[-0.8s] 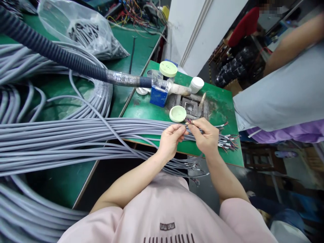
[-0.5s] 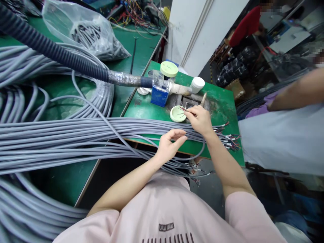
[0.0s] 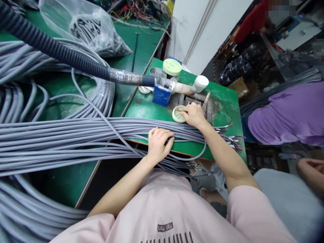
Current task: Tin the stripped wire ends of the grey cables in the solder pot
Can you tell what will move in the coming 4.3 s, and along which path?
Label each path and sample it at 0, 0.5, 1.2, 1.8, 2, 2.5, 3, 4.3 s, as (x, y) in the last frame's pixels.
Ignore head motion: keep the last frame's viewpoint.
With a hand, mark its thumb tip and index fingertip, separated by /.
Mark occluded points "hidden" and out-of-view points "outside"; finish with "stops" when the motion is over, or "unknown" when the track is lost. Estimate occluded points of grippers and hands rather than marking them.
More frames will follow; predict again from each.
grey cable with stripped wire ends: (205, 140) (216, 127) (212, 126) (211, 127) (213, 128) (214, 158) (214, 171) (198, 171)
left hand: (173, 137)/(174, 136) (173, 138)/(176, 137) (173, 139)/(176, 138) (173, 138)/(176, 138) (173, 138)/(176, 138) (195, 143)/(192, 136) (211, 153)/(214, 152) (203, 160)/(196, 162)
right hand: (181, 112)/(182, 115) (205, 102)/(204, 105) (200, 103)/(200, 105) (199, 104)/(199, 105) (202, 103)/(202, 106) (207, 132)/(205, 139) (214, 151)/(212, 137) (196, 144)/(199, 151)

